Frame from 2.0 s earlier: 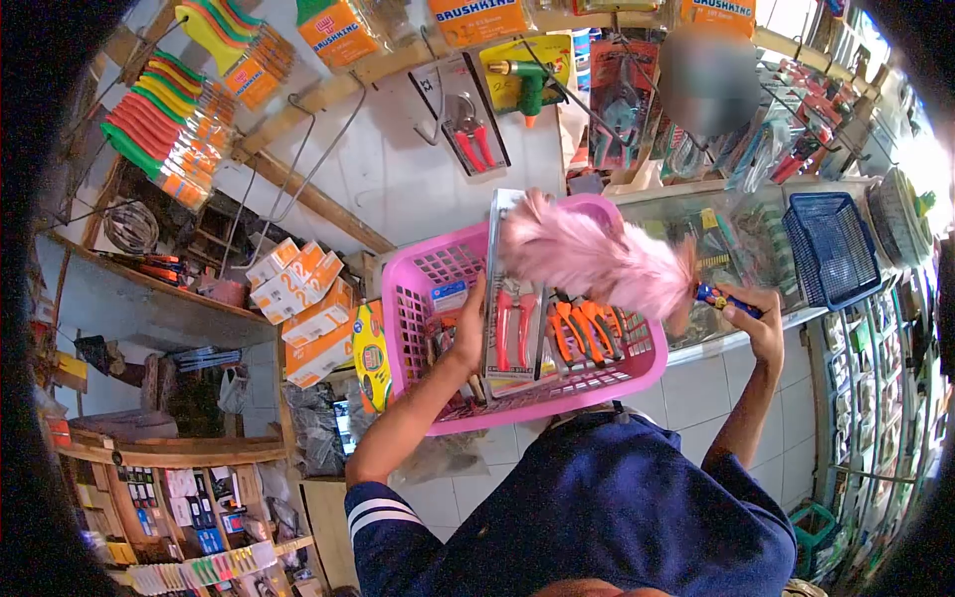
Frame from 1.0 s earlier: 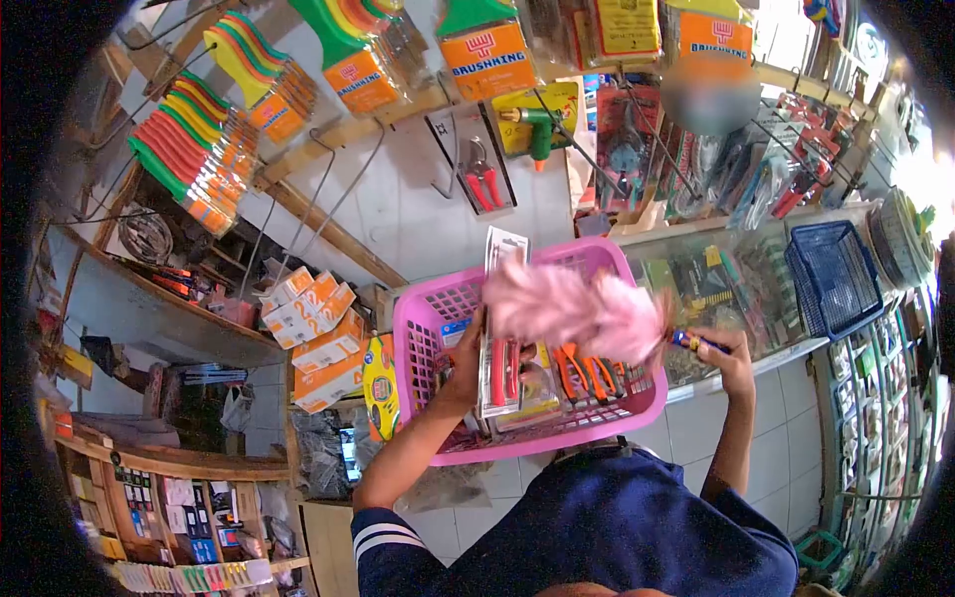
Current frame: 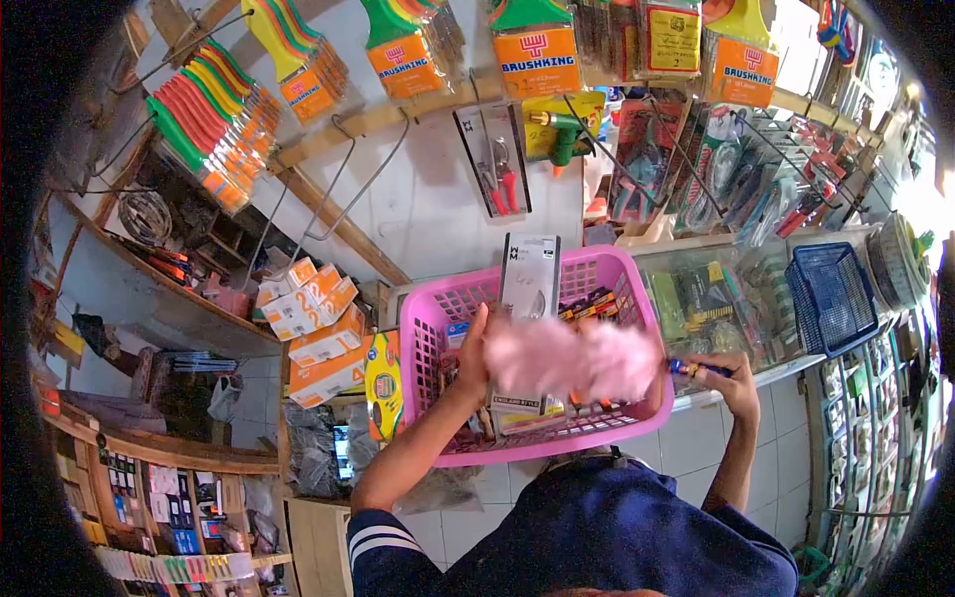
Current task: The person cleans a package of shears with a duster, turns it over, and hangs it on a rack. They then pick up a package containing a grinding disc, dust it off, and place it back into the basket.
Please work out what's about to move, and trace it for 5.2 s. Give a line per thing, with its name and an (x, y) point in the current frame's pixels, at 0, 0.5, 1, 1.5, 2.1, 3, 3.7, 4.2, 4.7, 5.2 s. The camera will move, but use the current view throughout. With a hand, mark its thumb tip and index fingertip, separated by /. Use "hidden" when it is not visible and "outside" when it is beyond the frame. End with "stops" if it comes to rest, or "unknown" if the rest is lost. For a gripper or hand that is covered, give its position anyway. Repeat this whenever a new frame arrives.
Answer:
pink feather duster: (589, 360) (616, 352) (633, 368) (638, 388) (611, 419) (621, 409) (627, 397) (641, 370) (663, 327) (634, 369)
package of red-handled shears: (527, 306) (535, 297) (587, 292) (611, 319) (602, 335) (592, 334) (588, 326) (585, 337) (579, 355) (597, 330)
left hand: (483, 306)/(520, 304) (486, 299)/(532, 296) (548, 300)/(578, 295) (576, 345)/(592, 330) (562, 323)/(609, 336) (562, 323)/(604, 336) (556, 315)/(591, 324) (555, 314)/(590, 323) (561, 319)/(598, 329) (561, 324)/(590, 329)
right hand: (696, 375)/(689, 356) (725, 403)/(716, 382) (730, 413)/(723, 396) (712, 440)/(708, 419) (705, 461)/(695, 442) (710, 447)/(704, 427) (719, 437)/(718, 416) (722, 430)/(724, 410) (720, 409)/(723, 391) (719, 418)/(721, 399)

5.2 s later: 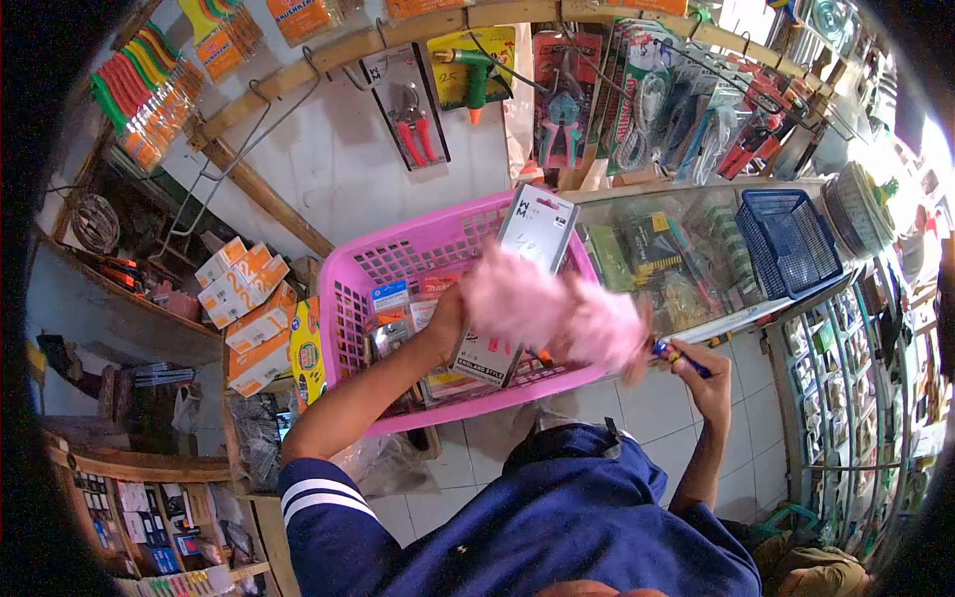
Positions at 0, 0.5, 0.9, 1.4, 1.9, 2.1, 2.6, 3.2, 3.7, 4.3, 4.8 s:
pink feather duster: (570, 313) (573, 305) (612, 262) (587, 306) (558, 359) (582, 312) (622, 270) (582, 296) (583, 303) (581, 296) (606, 282)
package of red-handled shears: (519, 269) (515, 275) (521, 301) (512, 296) (507, 268) (503, 275) (515, 296) (515, 306) (516, 311) (512, 301) (506, 284)
left hand: (477, 264)/(513, 269) (476, 260)/(517, 271) (487, 268)/(520, 275) (475, 260)/(514, 268) (467, 248)/(512, 260) (466, 247)/(509, 258) (483, 262)/(523, 270) (488, 270)/(521, 276) (490, 268)/(525, 275) (483, 266)/(519, 273) (475, 253)/(514, 260)
right hand: (676, 361)/(676, 340) (678, 353)/(679, 332) (686, 354)/(685, 337) (677, 374)/(678, 357) (668, 393)/(667, 374) (671, 390)/(669, 372) (691, 365)/(693, 346) (677, 362)/(679, 340) (680, 366)/(679, 345) (676, 369)/(670, 353) (678, 377)/(676, 360)

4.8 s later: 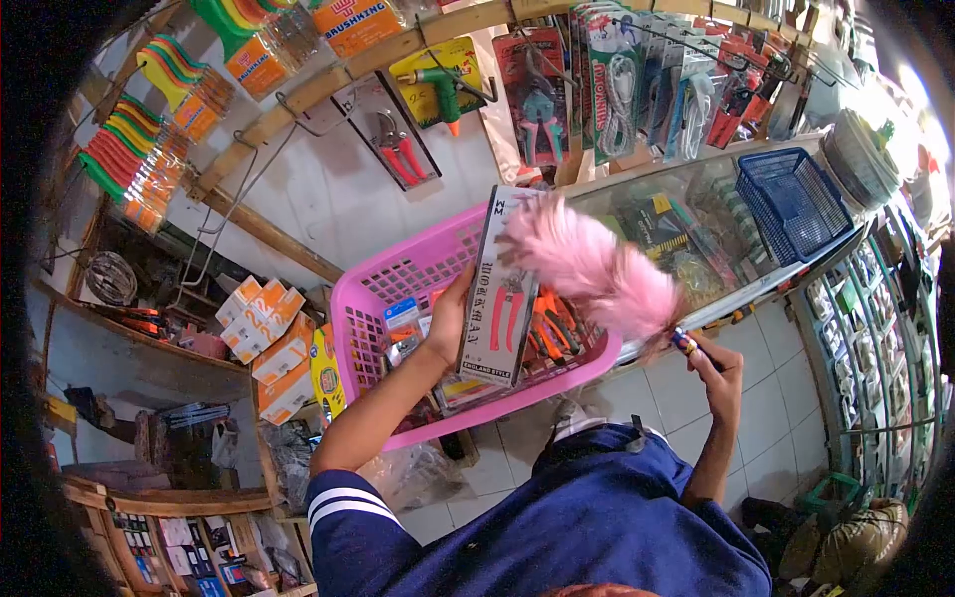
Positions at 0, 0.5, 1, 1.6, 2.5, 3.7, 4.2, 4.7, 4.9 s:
pink feather duster: (604, 273) (572, 326) (569, 348) (575, 297) (546, 262) (564, 272) (572, 278) (626, 239) (610, 225)
package of red-handled shears: (501, 290) (499, 266) (500, 267) (499, 281) (478, 281) (490, 296) (488, 272) (470, 268) (446, 259)
left hand: (467, 264)/(507, 264) (461, 260)/(504, 264) (459, 258)/(499, 263) (462, 262)/(503, 266) (441, 256)/(480, 253) (455, 260)/(493, 260) (446, 253)/(501, 256) (431, 254)/(501, 249) (413, 263)/(472, 235)
right hand: (689, 361)/(686, 343) (683, 371)/(681, 349) (689, 363)/(685, 342) (684, 354)/(683, 328) (655, 310)/(645, 294) (681, 325)/(673, 310) (694, 318)/(687, 305) (679, 291)/(683, 280) (665, 285)/(671, 271)

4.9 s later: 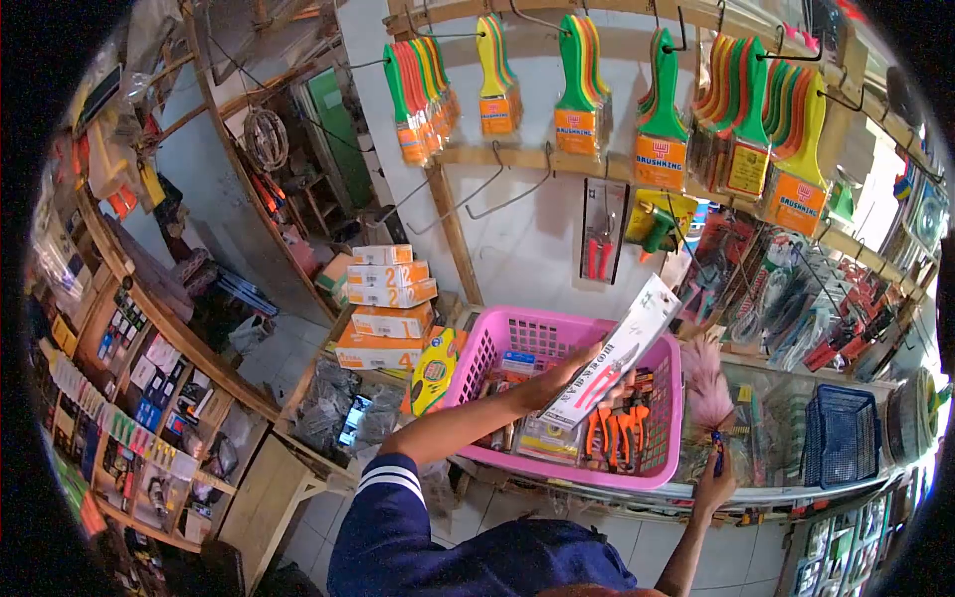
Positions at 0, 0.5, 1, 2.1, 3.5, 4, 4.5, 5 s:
package of red-handled shears: (615, 354) (590, 354) (601, 396) (593, 329) (600, 234) stops
grinding disc package: (546, 434) (546, 434) (546, 434) (546, 434) (546, 434) (546, 434) (546, 434) (558, 419)
left hand: (598, 344)/(635, 348) (592, 370)/(588, 324) (583, 378)/(581, 377) (571, 290)/(577, 301) (589, 231)/(579, 237) (591, 239)/(581, 244) (553, 285)/(546, 270) (536, 390)/(537, 370)
right hand: (717, 454)/(726, 447) (706, 451)/(721, 440) (631, 439)/(633, 417) (626, 328)/(617, 356) (615, 242)/(619, 247) (619, 244)/(623, 248) (584, 332)/(594, 319) (576, 404)/(576, 384)

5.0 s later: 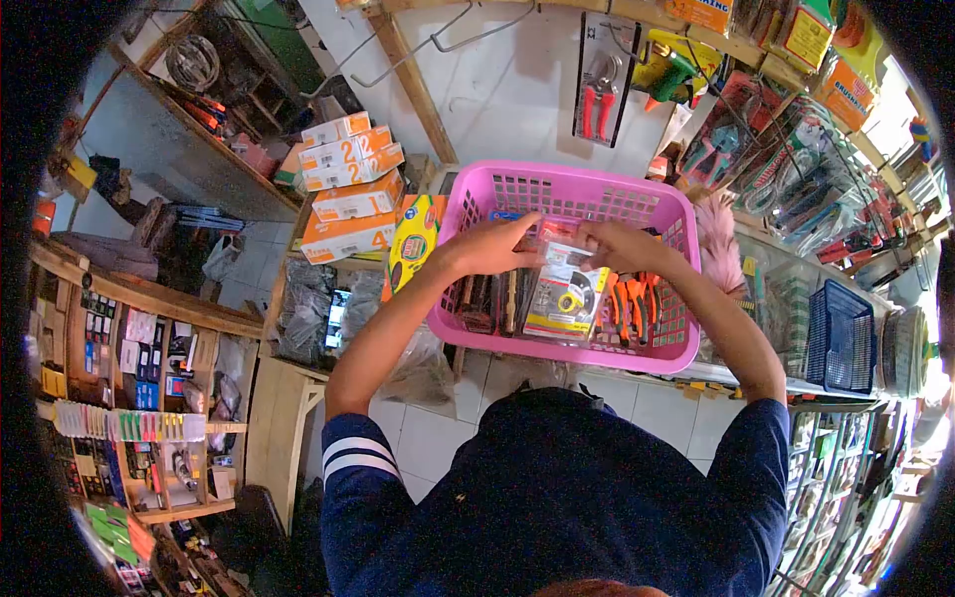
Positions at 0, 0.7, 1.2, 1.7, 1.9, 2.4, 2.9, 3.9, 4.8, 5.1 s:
pink feather duster: (719, 251) (719, 251) (719, 251) (719, 251) (719, 251) (719, 251) (719, 251) (721, 259) (673, 231) (669, 227)
grinding disc package: (567, 293) (713, 287) (681, 362) (672, 385) (670, 385) (641, 412) (635, 410) (615, 199) (605, 194) (602, 195)
left hand: (539, 260)/(535, 234) (594, 329)/(605, 295) (627, 376)/(620, 382) (640, 399)/(638, 402) (631, 390)/(622, 398) (611, 394)/(625, 421) (604, 388)/(612, 418) (576, 193)/(598, 195) (565, 179)/(602, 182) (563, 179)/(601, 181)
right hand: (585, 273)/(582, 249) (773, 277)/(767, 271) (757, 335)/(753, 340) (728, 341)/(725, 350) (727, 341)/(724, 350) (694, 361)/(696, 371) (686, 353)/(686, 359) (713, 325)/(734, 319) (709, 343)/(711, 324) (712, 339)/(712, 321)

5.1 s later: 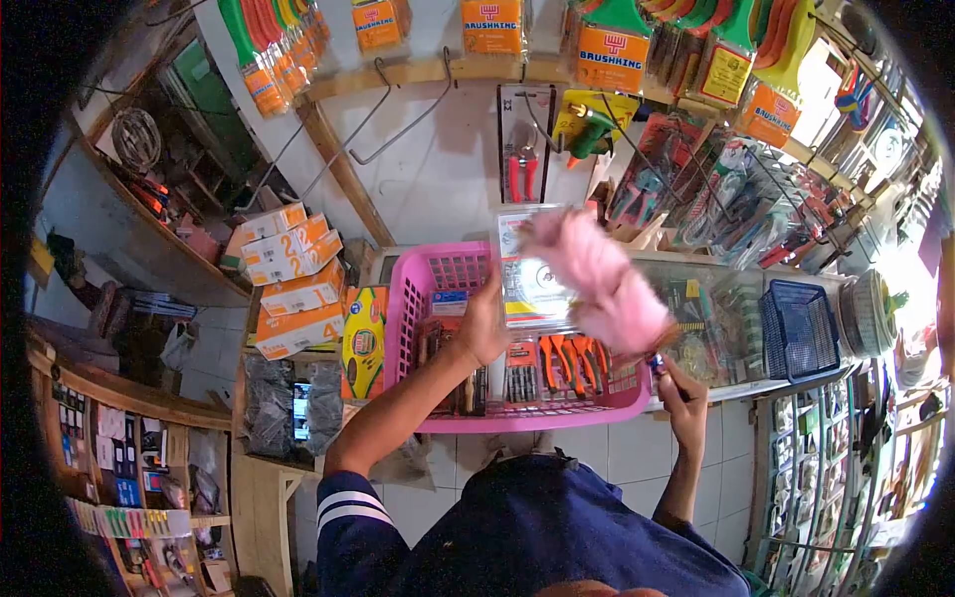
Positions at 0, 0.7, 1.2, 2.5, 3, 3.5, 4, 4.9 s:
pink feather duster: (604, 284) (619, 273) (615, 274) (606, 311) (480, 283) (334, 419) (331, 475) (343, 464)
grinding disc package: (534, 272) (548, 278) (558, 291) (534, 278) (502, 241) (345, 338) (327, 412) (338, 397)
clear pack with metal drill bit: (473, 391) (473, 391) (473, 391) (473, 391) (473, 391) (465, 374) (555, 346) (575, 373)
left hand: (494, 266)/(531, 258) (502, 269)/(542, 270) (508, 277)/(545, 279) (494, 270)/(532, 269) (447, 264)/(477, 261) (381, 399)/(329, 373) (385, 459)/(316, 442) (405, 447)/(331, 426)
right hand: (662, 380)/(660, 363) (666, 372)/(665, 356) (660, 377)/(663, 357) (672, 395)/(676, 375) (572, 373)/(576, 338) (469, 359)/(458, 331) (538, 310)/(543, 305) (447, 350)/(448, 318)

